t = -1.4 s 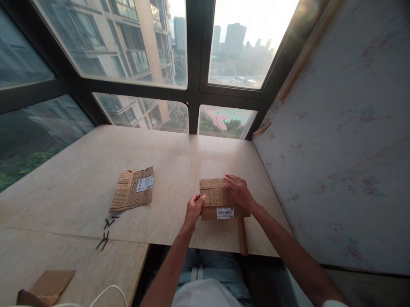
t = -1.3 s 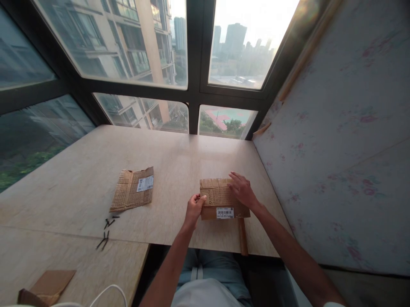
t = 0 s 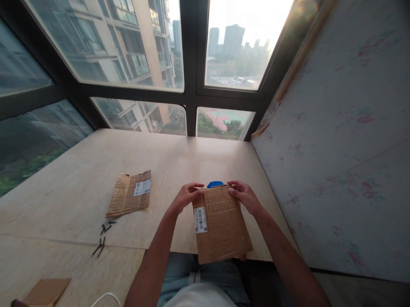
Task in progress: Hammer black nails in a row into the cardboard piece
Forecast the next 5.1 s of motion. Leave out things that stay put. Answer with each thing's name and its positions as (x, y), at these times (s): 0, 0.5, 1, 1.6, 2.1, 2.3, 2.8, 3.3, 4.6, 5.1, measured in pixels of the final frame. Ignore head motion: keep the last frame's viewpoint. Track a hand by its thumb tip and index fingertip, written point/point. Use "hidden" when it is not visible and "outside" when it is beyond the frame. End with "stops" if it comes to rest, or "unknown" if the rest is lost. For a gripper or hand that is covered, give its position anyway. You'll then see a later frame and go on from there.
cardboard piece with barcode label: (222, 223) (222, 214) (219, 198) (215, 199) (205, 203) (206, 208) (205, 209) (206, 214) (219, 213) (221, 212)
left hand: (205, 192)/(205, 188) (201, 191)/(199, 191) (203, 203)/(199, 196) (202, 202)/(198, 195) (154, 206)/(143, 196) (144, 206)/(142, 204) (112, 216)/(112, 218) (116, 223)/(114, 222) (114, 211)/(112, 210) (122, 213)/(102, 218)
right hand: (229, 190)/(227, 184) (234, 188)/(234, 184) (233, 176)/(235, 173) (229, 201)/(227, 194) (218, 203)/(218, 195) (217, 206)/(218, 199) (217, 208)/(218, 201) (218, 212)/(219, 203) (232, 211)/(232, 206) (234, 208)/(236, 203)

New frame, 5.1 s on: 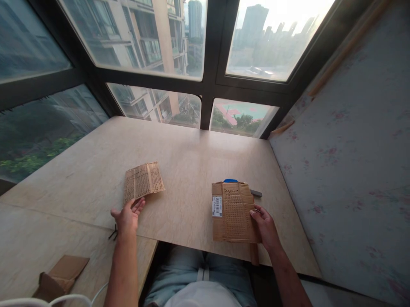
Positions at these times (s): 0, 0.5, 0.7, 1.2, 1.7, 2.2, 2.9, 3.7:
cardboard piece with barcode label: (235, 212) (233, 210) (230, 209) (232, 207) (235, 205) (235, 204) (235, 200) (236, 200)
left hand: (136, 202)/(117, 204) (139, 199)/(117, 199) (155, 194)/(146, 190) (219, 205)/(211, 197) (222, 201)/(218, 197) (222, 199)/(220, 198) (223, 196)/(221, 195) (222, 198)/(218, 197)
right hand: (250, 211)/(251, 205) (249, 209)/(251, 204) (249, 209)/(251, 204) (252, 204)/(253, 195) (230, 189)/(228, 184) (231, 189)/(229, 185) (233, 184)/(231, 180) (231, 185)/(230, 180)

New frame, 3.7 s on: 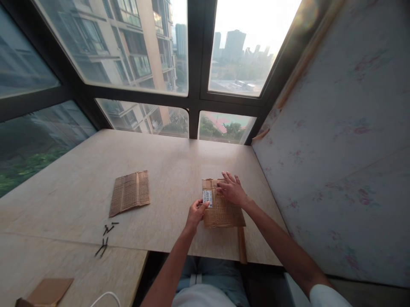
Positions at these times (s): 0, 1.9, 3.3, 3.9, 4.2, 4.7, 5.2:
cardboard piece with barcode label: (222, 203) (221, 206) (221, 206) (214, 207) stops
wooden-handled hammer: (241, 231) (241, 231) (257, 208) (240, 203) (242, 204) (246, 209) (243, 208)
black nail: (99, 250) (92, 258) (190, 196) (192, 196) stops
left hand: (209, 202)/(207, 202) (93, 261)/(97, 256) (193, 192)/(192, 190) (199, 192)/(195, 190) (194, 194)/(192, 191) stops
right hand: (217, 189)/(217, 185) (255, 214)/(260, 210) (249, 205)/(248, 210) (238, 199)/(234, 207) (234, 203)/(237, 208) (235, 208)/(242, 213) (233, 207)/(239, 211)

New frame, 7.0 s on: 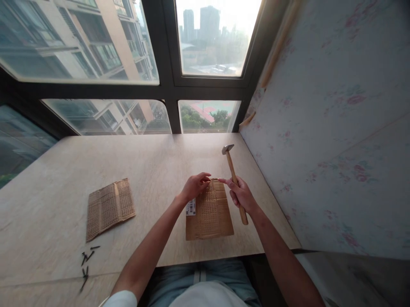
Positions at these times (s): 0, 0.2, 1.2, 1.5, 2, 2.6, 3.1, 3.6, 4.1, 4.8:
wooden-handled hammer: (234, 179) (236, 183) (231, 188) (231, 189) (232, 187) (235, 188) (231, 193) (228, 195) (232, 192) (232, 214)
black nail: (209, 181) (210, 180) (211, 184) (211, 185) (210, 184) (210, 184) (209, 185) (209, 186) (209, 185) (208, 189)
left hand: (209, 182)/(211, 177) (211, 183)/(212, 178) (212, 185)/(214, 185) (211, 185)/(214, 184) (211, 185)/(213, 184) (210, 186)/(211, 178) (210, 186)/(211, 180) (209, 187)/(211, 179) (209, 187)/(210, 178) (133, 221)/(134, 213)
right hand: (227, 180)/(228, 185) (229, 183)/(230, 188) (224, 189)/(224, 191) (223, 190)/(225, 192) (226, 190)/(225, 192) (238, 199)/(237, 199) (235, 204)/(232, 204) (232, 203)/(228, 203) (234, 202)/(231, 199) (228, 219)/(227, 214)

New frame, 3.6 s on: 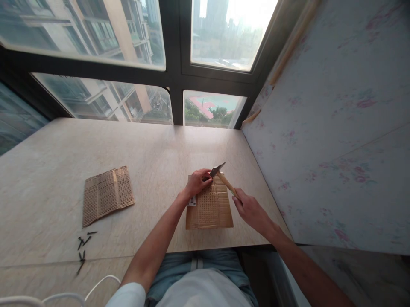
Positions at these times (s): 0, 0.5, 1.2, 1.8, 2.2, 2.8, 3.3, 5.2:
wooden-handled hammer: (231, 188) (235, 186) (235, 206) (213, 219) (209, 221) (226, 215) (247, 217) hidden
black nail: (79, 269) (79, 269) (79, 269) (74, 276) (66, 282) (115, 238) (173, 203) (204, 181)
left hand: (211, 179)/(213, 173) (211, 180)/(212, 171) (134, 209)/(135, 201) (79, 272)/(80, 267) (69, 280)/(79, 273) (122, 237)/(122, 231) (174, 204)/(170, 196) (205, 181)/(206, 175)
right hand: (235, 196)/(230, 196) (237, 195)/(233, 193) (231, 211)/(229, 206) (206, 229)/(212, 226) (201, 231)/(206, 227) (220, 222)/(221, 214) (241, 223)/(238, 216) unknown

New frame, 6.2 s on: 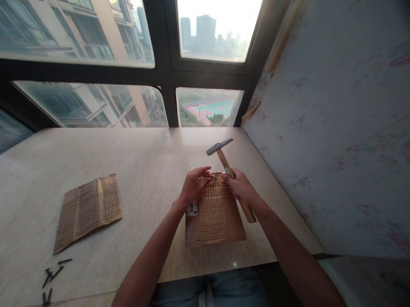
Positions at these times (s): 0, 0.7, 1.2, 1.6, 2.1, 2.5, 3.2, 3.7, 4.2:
wooden-handled hammer: (229, 173) (231, 173) (239, 179) (237, 185) (236, 186) (237, 183) (237, 184) (238, 178) (224, 171)
left hand: (211, 179)/(212, 169) (212, 179)/(213, 170) (211, 180)/(212, 171) (211, 181)/(212, 173) (212, 181)/(215, 174) (212, 180)/(215, 172) (211, 181)/(215, 177) (212, 181)/(213, 167) (210, 181)/(211, 167)
right hand: (221, 174)/(225, 178) (223, 174)/(227, 178) (239, 185)/(239, 191) (242, 195)/(241, 199) (240, 194)/(240, 199) (241, 192)/(243, 198) (240, 192)/(243, 199) (235, 183)/(241, 192) (219, 178)/(217, 177)

